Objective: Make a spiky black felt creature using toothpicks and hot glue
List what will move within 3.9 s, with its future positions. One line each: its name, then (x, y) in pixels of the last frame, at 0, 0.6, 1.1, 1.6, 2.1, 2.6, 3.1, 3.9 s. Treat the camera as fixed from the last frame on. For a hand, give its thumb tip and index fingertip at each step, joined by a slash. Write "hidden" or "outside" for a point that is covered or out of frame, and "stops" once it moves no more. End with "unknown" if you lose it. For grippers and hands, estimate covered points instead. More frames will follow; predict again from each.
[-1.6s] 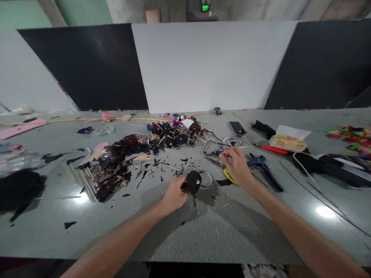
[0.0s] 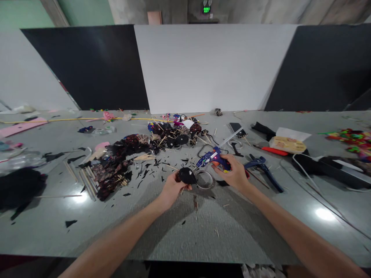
round black felt piece: (186, 176) (189, 177) (189, 176) (190, 176) (190, 176) (191, 177) (190, 179) (192, 182)
blue hot glue gun: (213, 158) (211, 158) (211, 158) (211, 158) (211, 158) (212, 158) (226, 150) (225, 156)
left hand: (192, 182)/(189, 177) (191, 185)/(191, 178) (191, 185)/(191, 176) (191, 185)/(191, 176) (190, 185)/(190, 177) (193, 186)/(191, 178) (194, 187)/(192, 180) (193, 189)/(192, 184)
right hand: (214, 166)/(219, 158) (213, 167)/(216, 160) (215, 166)/(216, 161) (215, 166)/(216, 161) (215, 166)/(216, 161) (216, 166)/(218, 160) (223, 154)/(229, 151) (200, 181)/(199, 179)

